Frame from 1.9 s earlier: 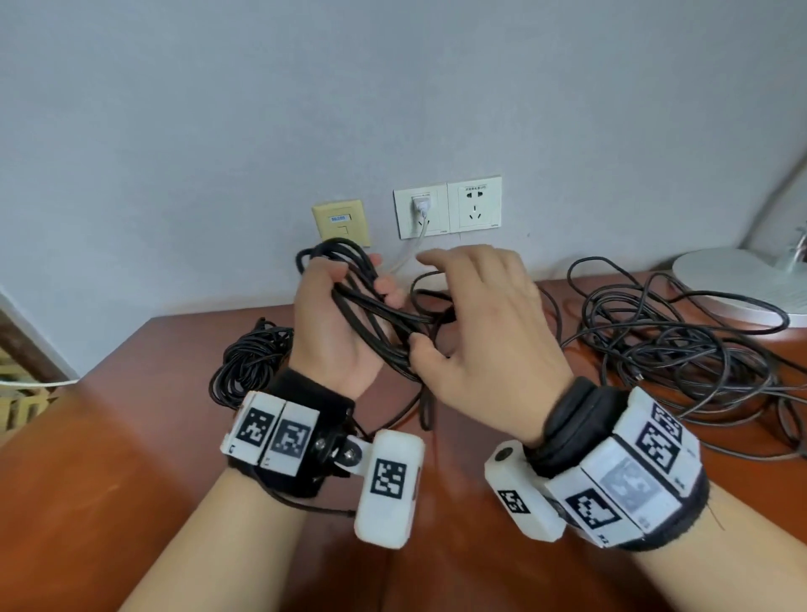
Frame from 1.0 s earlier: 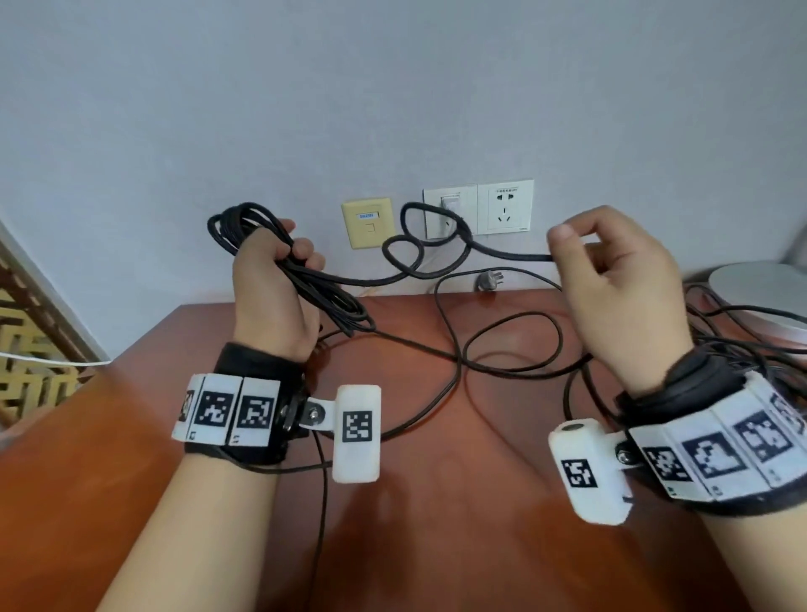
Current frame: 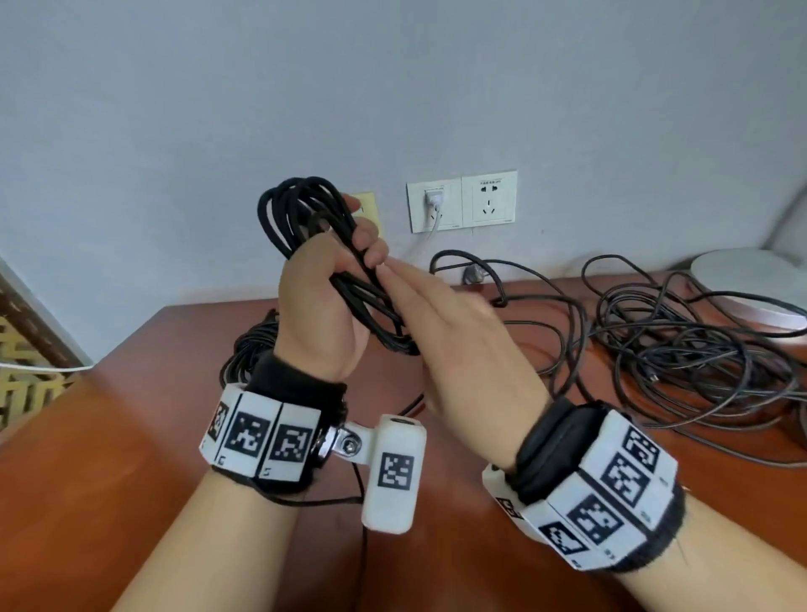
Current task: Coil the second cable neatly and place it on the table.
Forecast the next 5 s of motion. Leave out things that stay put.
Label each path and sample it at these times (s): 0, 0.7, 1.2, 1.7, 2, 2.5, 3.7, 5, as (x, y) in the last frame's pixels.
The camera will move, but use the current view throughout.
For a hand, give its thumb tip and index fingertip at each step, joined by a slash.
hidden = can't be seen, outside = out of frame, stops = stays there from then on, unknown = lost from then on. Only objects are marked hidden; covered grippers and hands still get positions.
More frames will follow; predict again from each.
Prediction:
long black cable: (351, 271) (352, 277) (293, 263) (334, 285) (320, 285) (413, 289) (281, 285) (289, 297)
left hand: (367, 266)/(361, 216) (367, 268)/(362, 216) (299, 266)/(295, 209) (335, 271)/(344, 223) (334, 246)/(362, 209) (428, 335)/(460, 285) (288, 283)/(304, 238) (299, 258)/(289, 262)
right hand: (446, 344)/(388, 265) (411, 334)/(409, 340) (500, 222)/(467, 228) (447, 328)/(430, 278) (451, 331)/(444, 344) (477, 303)/(453, 278) (454, 355)/(472, 359) (432, 321)/(444, 292)

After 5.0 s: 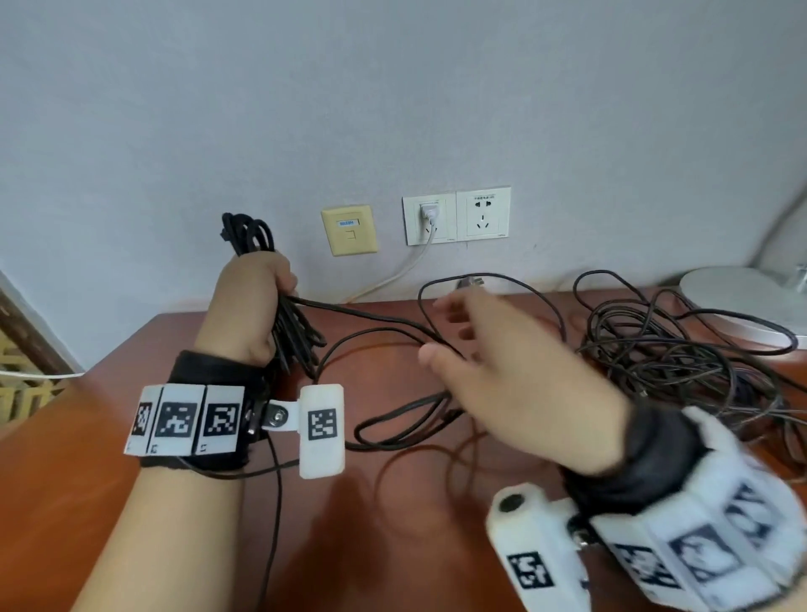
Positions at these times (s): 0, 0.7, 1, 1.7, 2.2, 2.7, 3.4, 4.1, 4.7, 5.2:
long black cable: (282, 309) (392, 305) (402, 301) (417, 335) (257, 285) (301, 301) (419, 323) (318, 267) (371, 287) (394, 309)
left hand: (294, 271)/(284, 275) (410, 337)/(432, 298) (423, 343)/(429, 321) (441, 305)/(456, 300) (230, 260)/(225, 261) (314, 282)/(335, 228) (447, 355)/(465, 314) (344, 295)/(342, 262) (397, 315)/(396, 279) (402, 336)/(428, 276)
right hand: (424, 336)/(436, 307) (475, 272)/(464, 299) (443, 283)/(428, 318) (420, 325)/(412, 345) (424, 356)/(441, 379) (456, 335)/(459, 362) (470, 294)/(470, 318) (488, 308)/(469, 292) (441, 331)/(427, 298) (490, 287)/(505, 326)

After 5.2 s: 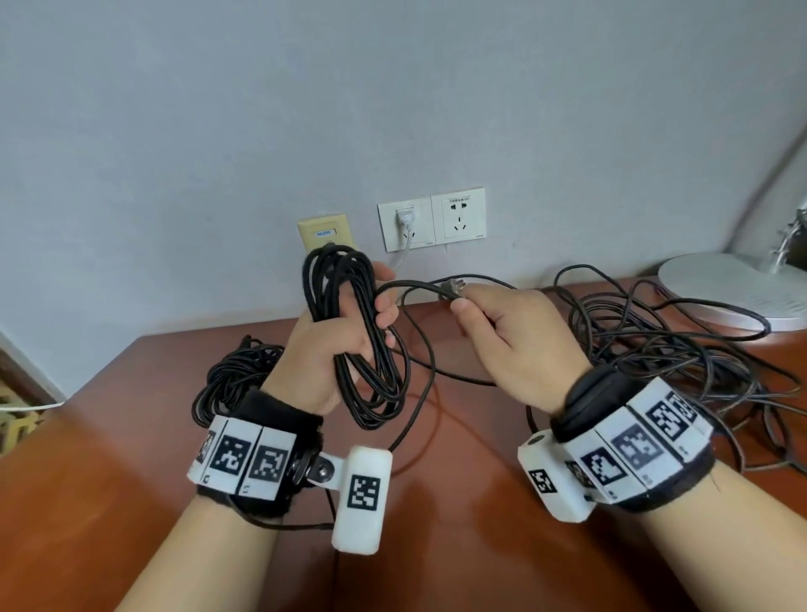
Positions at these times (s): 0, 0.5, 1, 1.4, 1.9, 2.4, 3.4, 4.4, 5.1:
long black cable: (363, 322) (395, 345) (413, 370) (371, 345) (374, 344) (246, 301) (360, 303) (393, 333) (318, 302)
left hand: (371, 349)/(397, 285) (437, 381)/(454, 370) (439, 316)/(465, 314) (365, 297)/(384, 296) (377, 323)/(383, 282) (220, 278)/(223, 252) (379, 316)/(377, 255) (408, 373)/(442, 347) (338, 342)/(357, 290)
right hand: (459, 293)/(477, 331) (412, 319)/(408, 338) (411, 337)/(414, 359) (419, 352)/(401, 341) (389, 354)/(394, 365) (438, 330)/(453, 352) (359, 386)/(375, 366) (439, 343)/(449, 322) (488, 290)/(492, 311)

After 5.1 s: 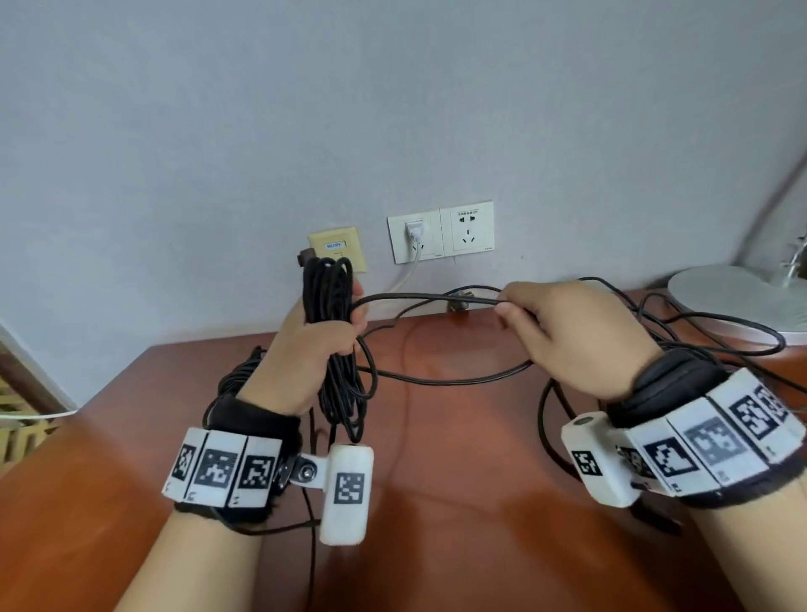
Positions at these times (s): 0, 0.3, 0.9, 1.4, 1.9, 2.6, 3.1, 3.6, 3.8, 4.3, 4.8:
long black cable: (332, 315) (374, 333) (406, 372) (344, 337) (268, 324) (299, 311) (282, 312) (366, 324) (359, 312) (374, 314) (214, 300)
left hand: (351, 355)/(370, 304) (393, 367)/(411, 317) (431, 334)/(449, 312) (339, 321)/(337, 286) (262, 309)/(246, 278) (310, 312)/(289, 269) (288, 310)/(277, 259) (373, 326)/(358, 273) (386, 328)/(370, 278) (399, 340)/(405, 276) (220, 289)/(193, 250)
right hand: (500, 304)/(504, 325) (466, 316)/(479, 339) (416, 362)/(423, 377) (438, 341)/(465, 307) (463, 326)/(465, 354) (539, 318)/(535, 311) (558, 269)/(552, 278) (389, 419)/(389, 358) (380, 390)/(386, 361) (367, 401)/(373, 337) (409, 402)/(403, 429)

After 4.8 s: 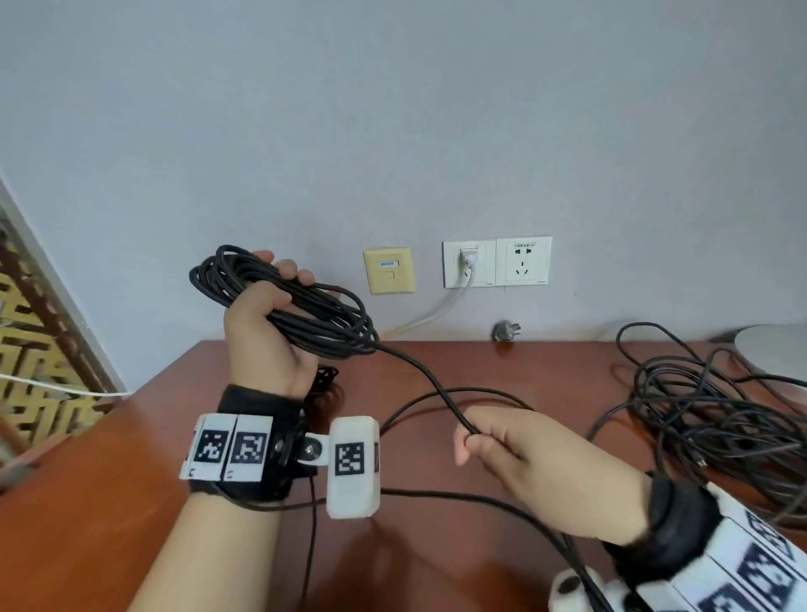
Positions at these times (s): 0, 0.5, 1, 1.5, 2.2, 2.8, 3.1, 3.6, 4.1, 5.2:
long black cable: (293, 309) (390, 344) (479, 382) (360, 322) (455, 383) (450, 379) (466, 386) (411, 354) (305, 317) (437, 350)
left hand: (298, 299)/(277, 260) (404, 376)/(442, 313) (501, 425)/(501, 386) (391, 349)/(387, 300) (466, 373)/(473, 330) (458, 358)/(472, 338) (481, 369)/(493, 340) (403, 327)/(404, 305) (293, 289)/(278, 275) (460, 382)/(482, 322)
right hand: (465, 432)/(457, 459) (497, 384)/(499, 417) (492, 385)/(475, 400) (502, 374)/(477, 393) (498, 375)/(474, 390) (517, 363)/(485, 376) (495, 378)/(462, 343) (456, 415)/(447, 360) (446, 429)/(420, 409) (527, 354)/(508, 380)

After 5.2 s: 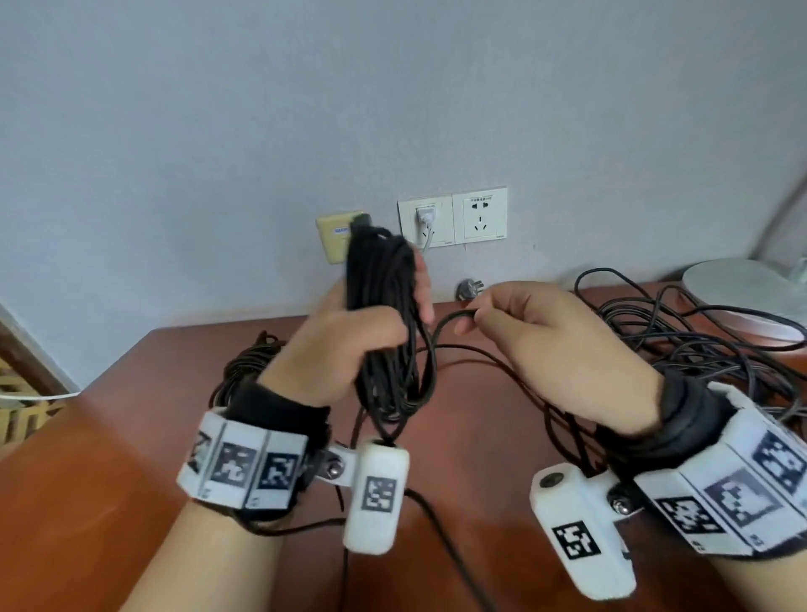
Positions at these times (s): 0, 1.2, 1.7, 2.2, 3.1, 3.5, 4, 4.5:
long black cable: (387, 309) (404, 333) (324, 300) (324, 311) (449, 332) (434, 332) (416, 339) (349, 308)
left hand: (409, 339)/(430, 276) (403, 278)/(417, 278) (310, 267)/(300, 254) (321, 274)/(358, 231) (487, 355)/(474, 301) (473, 350)/(458, 314) (444, 295)/(437, 279) (342, 273)/(322, 250)
right hand: (481, 305)/(464, 334) (447, 321)/(434, 356) (439, 341)/(431, 374) (455, 336)/(470, 377) (512, 309)/(499, 294) (499, 306)/(477, 275) (458, 327)/(471, 366) (445, 337)/(455, 383)

